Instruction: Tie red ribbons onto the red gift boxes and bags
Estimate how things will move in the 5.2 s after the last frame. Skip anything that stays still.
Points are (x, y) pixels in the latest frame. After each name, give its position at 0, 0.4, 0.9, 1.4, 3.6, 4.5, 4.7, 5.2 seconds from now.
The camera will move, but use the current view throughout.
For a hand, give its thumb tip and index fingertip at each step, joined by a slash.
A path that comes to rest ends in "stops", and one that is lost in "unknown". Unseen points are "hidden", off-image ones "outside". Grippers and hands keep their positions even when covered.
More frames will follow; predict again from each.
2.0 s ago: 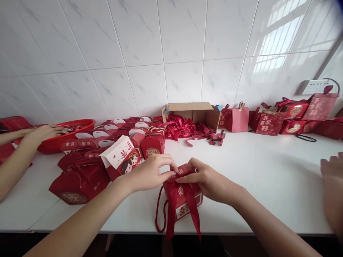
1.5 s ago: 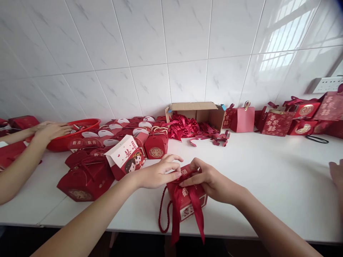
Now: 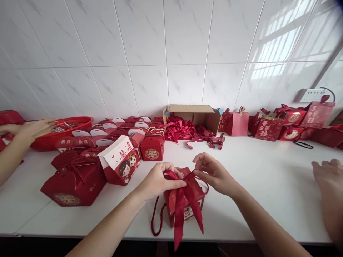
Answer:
red gift box with satin bow and cord handles: (184, 198) (185, 199) (185, 196) (186, 195) (268, 134) stops
red and white gift box with cartoon couple: (120, 161) (120, 161) (120, 161) (120, 161) (120, 160) (142, 182) (168, 188) (178, 186)
left hand: (188, 184)/(180, 181) (187, 177)/(171, 180) (188, 178)/(171, 180) (184, 175)/(178, 176) (114, 165)/(101, 157) (126, 185)/(112, 165) (150, 186)/(143, 162) (170, 173)/(168, 154)
right hand: (195, 171)/(195, 166) (190, 170)/(192, 175) (190, 164)/(195, 174) (197, 168)/(192, 170) (243, 188)/(252, 178) (233, 188)/(232, 177) (201, 182)/(201, 162) (185, 167)/(192, 147)

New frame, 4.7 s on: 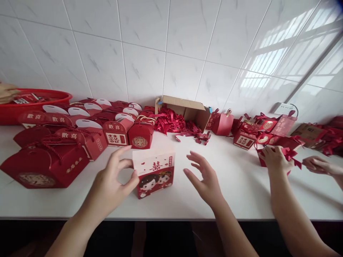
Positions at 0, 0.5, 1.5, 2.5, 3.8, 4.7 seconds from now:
red and white gift box with cartoon couple: (154, 173) (164, 172) (160, 156) (158, 163) (150, 158) (152, 161)
small bunch of dark red ribbon straps: (202, 138) (202, 138) (200, 136) (194, 150) (202, 140) (202, 140)
left hand: (137, 171)/(131, 148) (158, 160)/(158, 143) (155, 152)/(154, 153) (155, 152)/(153, 152) (142, 148)/(138, 148) (139, 149)/(139, 147)
right hand: (186, 171)/(188, 153) (173, 156)/(181, 138) (196, 143)/(198, 137) (192, 169)/(188, 164) (186, 155)/(182, 151) (208, 169)/(206, 165)

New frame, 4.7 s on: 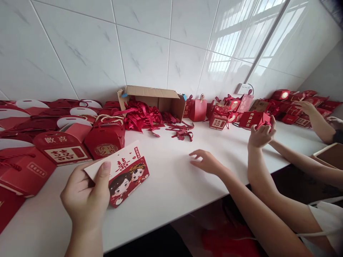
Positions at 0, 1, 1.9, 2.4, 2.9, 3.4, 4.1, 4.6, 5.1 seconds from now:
dark red ribbon strap with gold stud: hidden hidden (180, 142) (152, 175) (149, 195) (148, 194) (147, 199) (163, 199) (161, 192)
left hand: (101, 165)/(102, 161) (108, 165)/(104, 163) (109, 165)/(104, 164) (114, 164)/(106, 157) unknown
right hand: (192, 161)/(189, 157) (216, 126)/(206, 128) (176, 138)/(175, 139) (169, 151)/(165, 152) (160, 193)/(150, 197) (154, 195)/(147, 198) (156, 190)/(157, 179) (158, 206)/(159, 196) (148, 194)/(154, 187)

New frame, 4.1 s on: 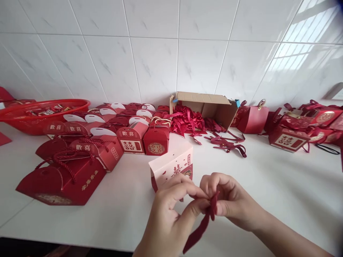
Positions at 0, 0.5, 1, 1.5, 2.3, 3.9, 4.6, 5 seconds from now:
red and white gift box with cartoon couple: (173, 168) (173, 168) (173, 168) (173, 168) (202, 194) (209, 204) (207, 199) (210, 195)
dark red ribbon strap with gold stud: (204, 221) (220, 227) (213, 214) (207, 203) (211, 194) (187, 233) (198, 226) (209, 241)
left hand: (208, 195)/(209, 205) (209, 214)/(206, 222) (191, 197)/(193, 205) (169, 179)/(139, 152) (196, 179)/(199, 173) unknown
right hand: (215, 214)/(216, 200) (216, 237)/(218, 223) (201, 211)/(206, 204) (210, 210)/(211, 205) (207, 181)/(209, 184) (221, 239)/(224, 236) (223, 230)/(229, 226) (227, 225)/(235, 221)

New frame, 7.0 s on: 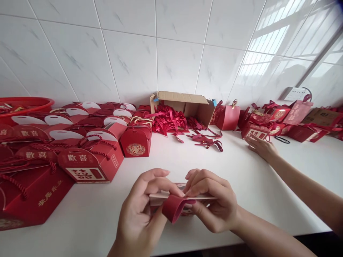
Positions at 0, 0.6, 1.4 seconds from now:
red and white gift box with cartoon couple: (177, 198) (173, 198) (184, 204)
dark red ribbon strap with gold stud: (175, 207) (173, 207) (184, 172)
left hand: (174, 197)/(169, 179) (174, 199)/(158, 170) (170, 187)/(158, 157)
right hand: (191, 202)/(188, 201) (189, 206)/(186, 198) (189, 185)/(191, 177)

